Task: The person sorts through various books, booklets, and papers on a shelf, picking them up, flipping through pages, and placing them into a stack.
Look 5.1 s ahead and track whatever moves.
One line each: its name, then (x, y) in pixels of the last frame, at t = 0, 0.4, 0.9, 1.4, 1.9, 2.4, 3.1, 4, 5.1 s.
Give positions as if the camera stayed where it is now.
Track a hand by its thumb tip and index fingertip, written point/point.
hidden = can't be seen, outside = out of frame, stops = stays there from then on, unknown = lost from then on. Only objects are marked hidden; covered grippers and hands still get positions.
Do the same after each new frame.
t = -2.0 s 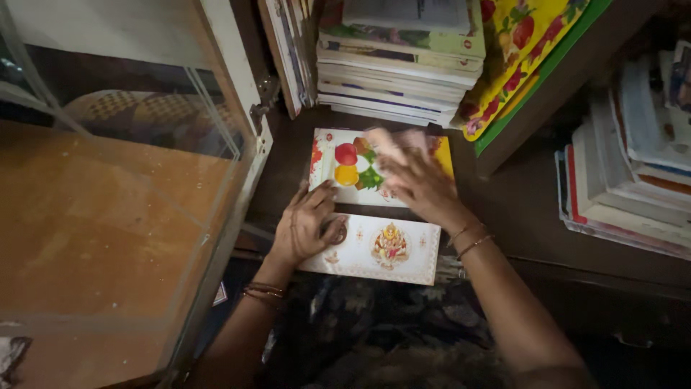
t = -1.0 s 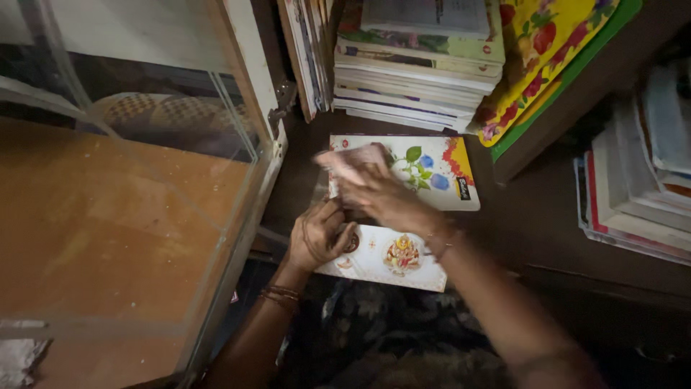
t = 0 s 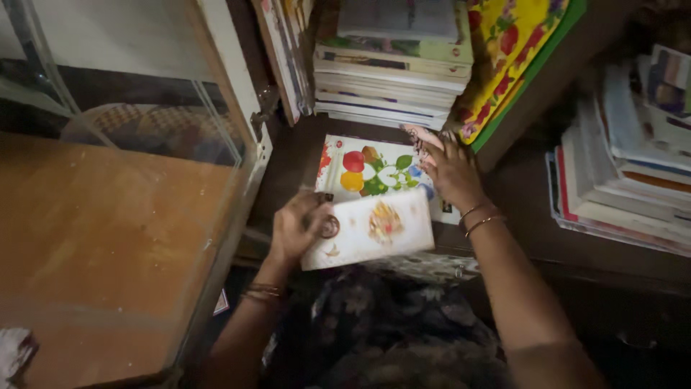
notebook with flower and dice covers: (382, 175) (382, 175) (382, 175) (422, 211) (437, 177) (368, 159) (387, 187) (382, 185) (381, 185)
white decorated envelope: (367, 228) (297, 155) (293, 174) stops
pink patterned cloth: (429, 144) (439, 158) (447, 163) (484, 163) (516, 180) (515, 176) (487, 163) (347, 167) (357, 143)
left hand: (324, 205)/(317, 203) (270, 180)/(267, 177) (386, 247)/(383, 203) (431, 244)/(444, 220) (417, 197)/(418, 170) (308, 169)/(317, 161) (333, 200)/(312, 170) (331, 207)/(322, 187) (340, 215)/(319, 193)
right hand: (424, 166)/(429, 143) (432, 187)/(440, 161) (443, 192)/(447, 169) (497, 184)/(492, 169) (536, 191)/(529, 171) (542, 186)/(532, 167) (482, 187)/(481, 180) (342, 199)/(337, 174) (347, 170)/(341, 151)

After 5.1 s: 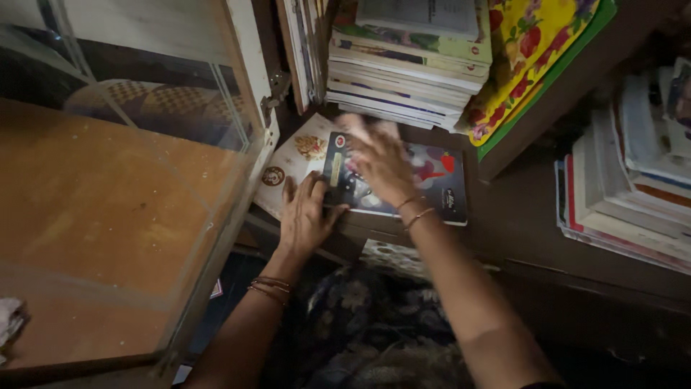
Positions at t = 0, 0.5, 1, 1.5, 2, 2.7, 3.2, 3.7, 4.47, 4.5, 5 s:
notebook with flower and dice covers: (395, 178) (393, 180) (400, 181) (404, 182) stops
pink patterned cloth: (367, 134) (430, 145) (338, 165) (435, 189) (354, 175) (450, 192) (379, 177) (386, 177) (355, 172) (351, 172) (414, 169)
right hand: (354, 162)/(350, 141) (409, 173)/(410, 152) (343, 204)/(336, 175) (432, 229)/(424, 194) (352, 215)/(342, 188) (444, 233)/(435, 201) (377, 220)/(364, 188) (383, 222)/(369, 192) (353, 216)/(344, 184) (350, 216)/(342, 185) (402, 209)/(392, 181)

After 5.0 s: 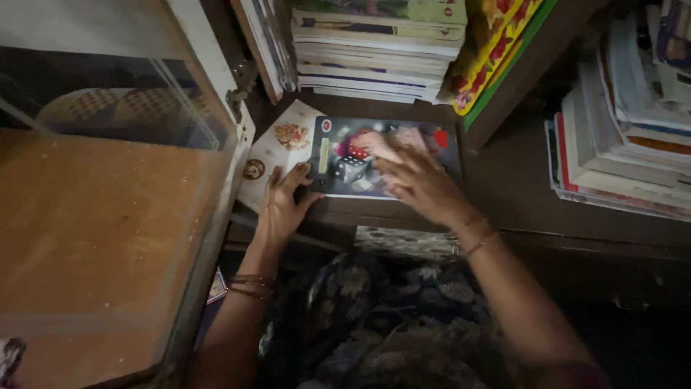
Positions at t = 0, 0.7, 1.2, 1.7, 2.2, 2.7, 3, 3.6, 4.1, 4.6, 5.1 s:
notebook with flower and dice covers: (387, 159) (387, 160) (384, 158) (385, 158) (384, 153) (386, 155) (387, 152) (388, 152) (382, 146) stops
pink patterned cloth: (393, 147) (312, 142) (393, 109) (432, 160) (364, 125) (408, 113) (437, 123) (485, 152) (372, 126) (329, 132) (450, 141)
left hand: (319, 196)/(306, 166) (318, 196)/(309, 183) (322, 192)/(307, 176) (323, 191)/(307, 164) (325, 192)/(310, 177) stops
right hand: (385, 190)/(372, 162) (320, 181)/(307, 152) (381, 137)/(378, 113) (421, 199)/(422, 165) (353, 165)/(346, 140) (389, 143)/(387, 131) (428, 152)/(434, 126) (500, 180)/(488, 154) (370, 157)/(368, 125) (332, 163)/(326, 158) (455, 176)/(447, 156)

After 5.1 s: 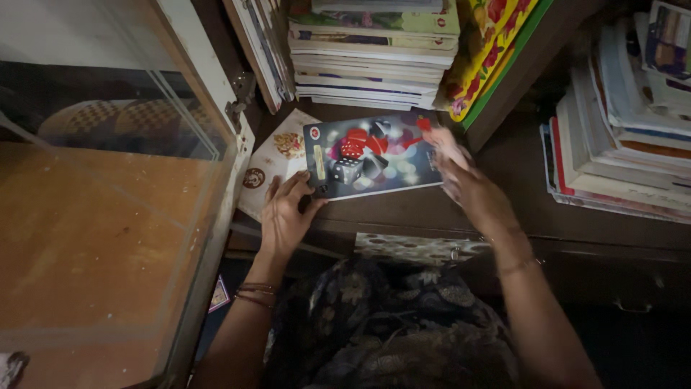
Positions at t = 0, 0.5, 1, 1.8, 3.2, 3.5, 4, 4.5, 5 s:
notebook with flower and dice covers: (378, 155) (378, 155) (379, 154) (380, 152) (376, 170) (380, 165) (386, 175) (389, 166) (396, 166)
pink patterned cloth: (446, 149) (403, 145) (317, 150) (309, 147) (344, 193) (358, 184) (379, 168) (386, 169) (367, 181)
left hand: (323, 200)/(308, 191) (323, 200)/(309, 191) (322, 201)/(310, 191) (322, 201)/(310, 184) (333, 209)/(332, 198) (351, 225)/(340, 197) (349, 242)/(347, 174) (348, 210)/(340, 183) (340, 203)/(340, 192)
right hand: (452, 183)/(444, 164) (411, 188)/(400, 155) (325, 178)/(314, 165) (322, 174)/(310, 157) (359, 230)/(350, 196) (377, 217)/(366, 192) (395, 197)/(392, 172) (409, 193)/(405, 169) (375, 206)/(372, 180)

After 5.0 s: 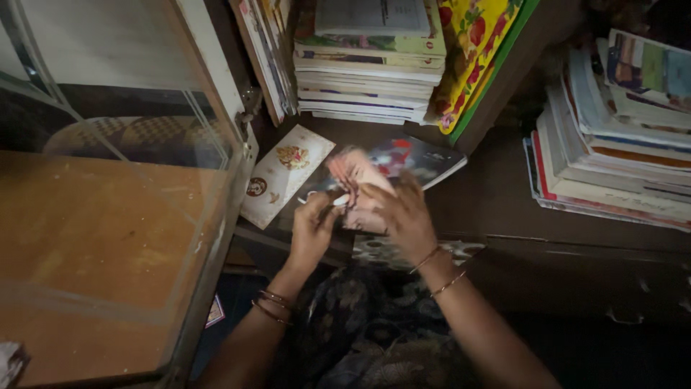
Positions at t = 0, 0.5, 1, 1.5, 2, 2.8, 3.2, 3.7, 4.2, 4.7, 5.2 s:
notebook with flower and dice covers: (389, 173) (374, 175) (361, 169) (357, 182) (348, 185) (398, 178) (371, 182) (364, 171) (358, 158) (418, 179) (600, 149)
pink patterned cloth: (362, 186) (449, 155) (440, 150) (332, 214) (427, 139) (356, 170) (455, 144) (422, 177) (404, 159) stops
left hand: (337, 208)/(338, 197) (310, 190)/(313, 188) (295, 183)/(276, 162) (333, 221)/(332, 223) (331, 217)/(348, 191) (332, 209)/(330, 196) (323, 197)/(322, 190) (293, 184)/(294, 182) (259, 177)/(262, 174) (347, 185)/(339, 170) (511, 203)/(501, 153)
right hand: (370, 209)/(366, 184) (463, 169)/(457, 153) (450, 159)/(460, 141) (359, 229)/(345, 224) (438, 170)/(438, 143) (382, 190)/(367, 174) (465, 163)/(468, 137) (423, 169)/(428, 150) (448, 145)/(437, 135) (506, 174)/(504, 156) outside

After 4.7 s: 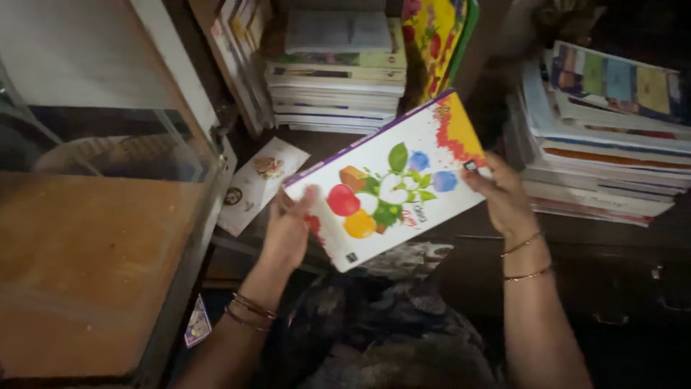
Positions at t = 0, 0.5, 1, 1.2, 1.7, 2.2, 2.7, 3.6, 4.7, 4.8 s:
notebook with flower and dice covers: (389, 184) (557, 146) (633, 67) (616, 76) (619, 82) stops
bunch of books with grey and green covers: (338, 45) (338, 45) (338, 45) (338, 45) (338, 45) (338, 45) (325, 29) stops
left hand: (313, 192)/(307, 177) (468, 202)/(457, 154) (546, 87)/(553, 49) (539, 88)/(541, 62) (498, 154)/(503, 138) (311, 98)/(303, 42) (294, 84)/(305, 31) (307, 50)/(299, 38) (276, 75)/(294, 42) (275, 79)/(292, 46)
right hand: (465, 175)/(464, 157) (654, 162)/(664, 143) outside outside (617, 133)/(623, 117) (359, 109)/(358, 67) (354, 93)/(338, 32) (348, 64)/(351, 35) (345, 86)/(336, 39) (351, 102)/(333, 40)

